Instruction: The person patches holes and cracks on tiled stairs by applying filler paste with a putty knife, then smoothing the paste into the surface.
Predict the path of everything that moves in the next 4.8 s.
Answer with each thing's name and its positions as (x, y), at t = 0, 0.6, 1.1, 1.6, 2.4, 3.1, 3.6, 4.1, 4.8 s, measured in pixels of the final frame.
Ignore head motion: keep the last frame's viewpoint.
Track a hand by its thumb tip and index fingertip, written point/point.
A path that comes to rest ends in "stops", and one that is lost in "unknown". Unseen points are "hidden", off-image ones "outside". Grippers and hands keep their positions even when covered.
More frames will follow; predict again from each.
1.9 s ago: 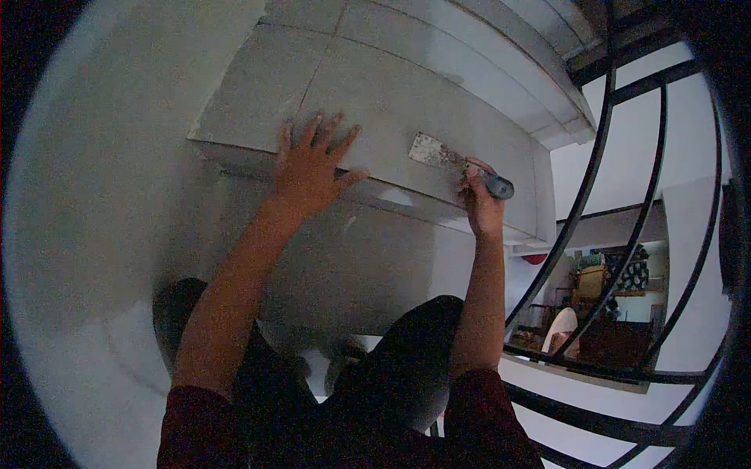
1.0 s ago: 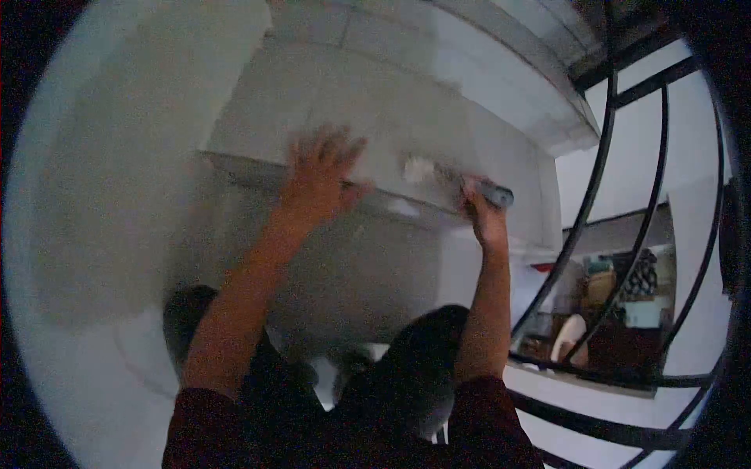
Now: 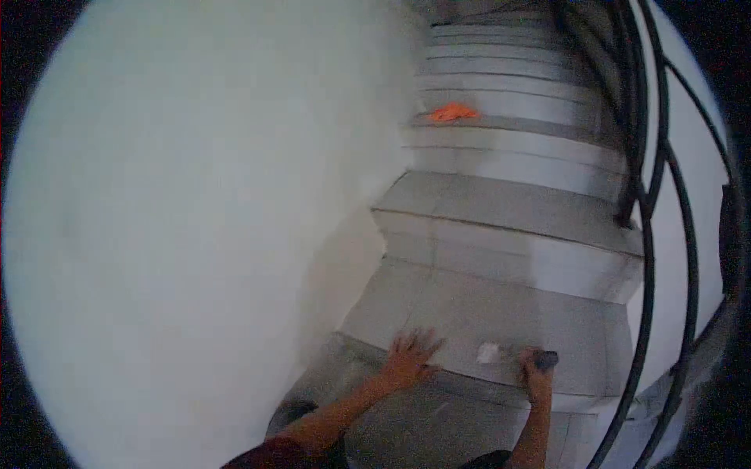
putty knife with dark handle: (518, 355) (531, 343) (541, 341) (539, 340) (537, 335) (541, 343) (403, 326) (335, 329) (347, 321)
left hand: (437, 369)/(439, 340) (483, 357)/(485, 329) (469, 357)/(473, 331) (419, 324)/(414, 300) (421, 329)/(418, 306) (399, 420)/(393, 401) (387, 434)/(376, 406) (389, 456)/(378, 428) (390, 445)/(377, 418)
right hand: (523, 357)/(524, 354) (539, 341)/(541, 339) (539, 344)/(546, 337) (539, 339)/(543, 335) (531, 337)/(536, 329) (543, 345)/(544, 338) (407, 321)/(412, 316) (325, 333)/(334, 324) (342, 323)/(345, 314)

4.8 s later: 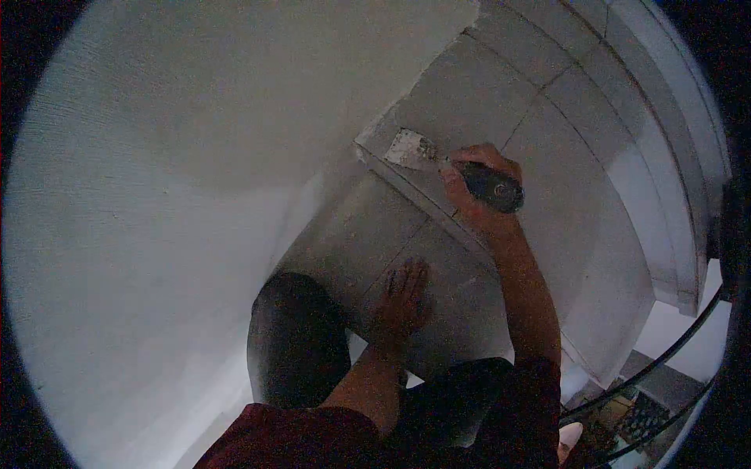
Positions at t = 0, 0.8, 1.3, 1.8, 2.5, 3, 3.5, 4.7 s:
putty knife with dark handle: (453, 168) (451, 172) (458, 167) (457, 165) (461, 166) (476, 174) (466, 173) (445, 169)
right hand: (444, 169)/(452, 154) (437, 177)/(445, 163) (442, 170)/(450, 157) (442, 169)/(451, 161) (451, 166)/(456, 160) (460, 179)/(471, 168) (452, 178)/(459, 169) (431, 180)/(447, 167)

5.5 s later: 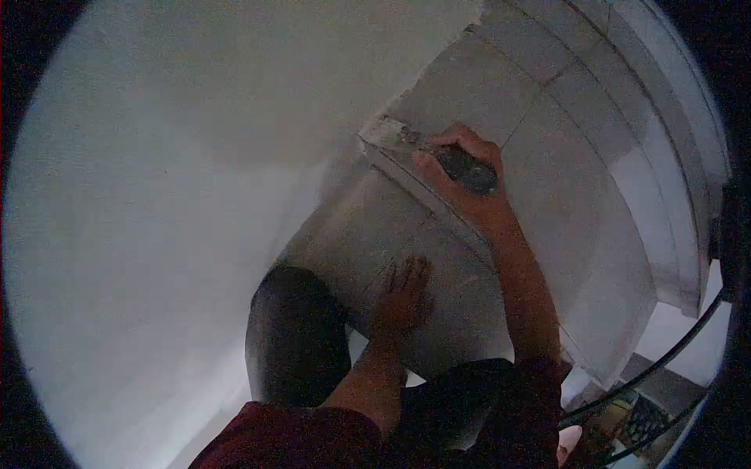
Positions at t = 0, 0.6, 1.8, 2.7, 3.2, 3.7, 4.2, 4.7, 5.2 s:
putty knife with dark handle: (432, 150) (429, 153) (434, 150) (441, 148) (462, 141) (453, 137) (453, 136) (454, 138) (470, 137)
left hand: (425, 293)/(429, 264) (429, 296)/(426, 260) (423, 295)/(424, 269) (421, 291)/(428, 267) (429, 297)/(430, 274) (433, 309)/(428, 275) (427, 300)/(428, 272) stops
right hand: (418, 163)/(428, 149) (422, 170)/(436, 151) (432, 161)/(435, 143) (436, 161)/(438, 142) (463, 143)/(462, 134) (451, 147)/(453, 132) (452, 148)/(453, 134) (455, 152)/(456, 137) (474, 147)/(474, 133)

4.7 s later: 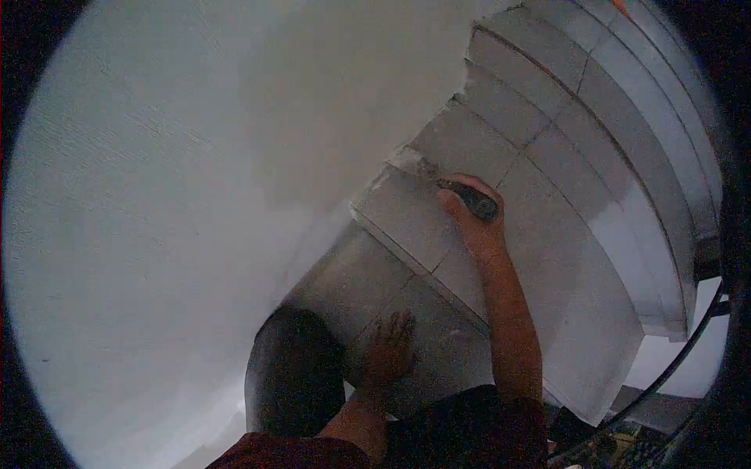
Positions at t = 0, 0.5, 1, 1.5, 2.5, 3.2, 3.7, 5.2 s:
putty knife with dark handle: (442, 183) (458, 182) (453, 172) (454, 172) (465, 159) (473, 153) (475, 148) (470, 125)
left hand: (408, 337)/(411, 318) (407, 340)/(410, 321) (417, 352)/(412, 321) (417, 353)/(412, 323) (419, 352)/(412, 321) (418, 350)/(414, 321) (414, 346)/(412, 320) (417, 352)/(412, 322)
right hand: (442, 196)/(444, 183) (460, 191)/(461, 180) (451, 182)/(453, 169) (452, 183)/(453, 170) (466, 168)/(466, 157) (475, 162)/(472, 152) (476, 155)/(474, 146) (458, 131)/(466, 119)

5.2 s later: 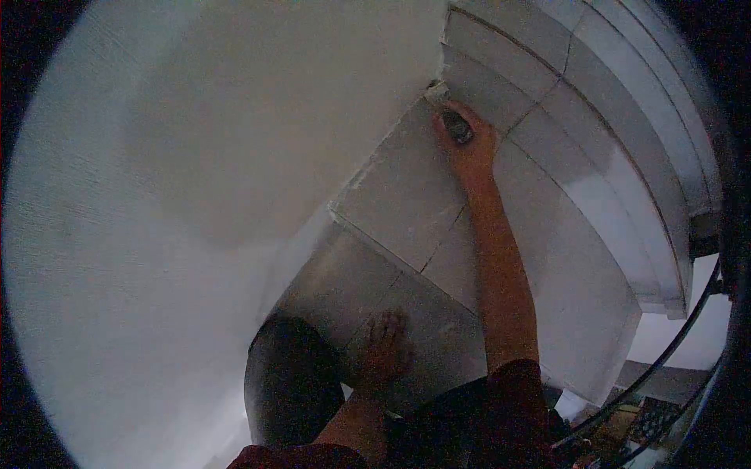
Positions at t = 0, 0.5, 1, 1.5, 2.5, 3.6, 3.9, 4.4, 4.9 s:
putty knife with dark handle: (448, 111) (442, 118) (451, 123) (491, 122) (489, 121) (479, 109) (513, 128) (499, 131) (481, 143)
left hand: (411, 347)/(404, 316) (410, 347)/(404, 315) (411, 345)/(405, 314) (407, 340)/(403, 313) (410, 348)/(400, 316) (408, 342)/(408, 319) (426, 346)/(417, 317) (421, 342)/(415, 315) (422, 340)/(417, 314)
right hand: (436, 118)/(444, 105) (432, 132)/(438, 113) (433, 129)/(452, 119) (498, 117)/(492, 125) (497, 118)/(494, 120) (485, 105)/(478, 114) (527, 125)/(524, 129) (512, 122)/(508, 132) (494, 130)/(493, 139)

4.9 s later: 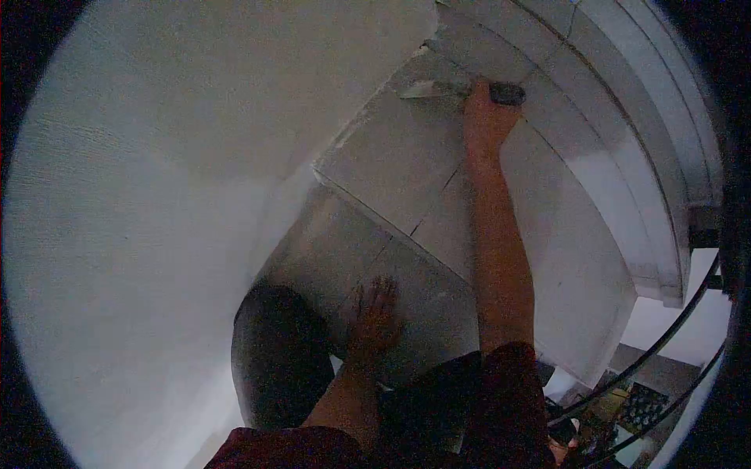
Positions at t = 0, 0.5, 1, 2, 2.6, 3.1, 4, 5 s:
putty knife with dark handle: (462, 91) (456, 84) (443, 84) (444, 90) (458, 95) (436, 93) (411, 100) (412, 105)
right hand: (477, 78)/(477, 88) (470, 72)/(468, 82) (451, 76)/(448, 89) (461, 75)/(460, 86) (472, 79)/(468, 92) (449, 77)/(443, 93) (399, 79)/(425, 93) (396, 86)/(422, 102)

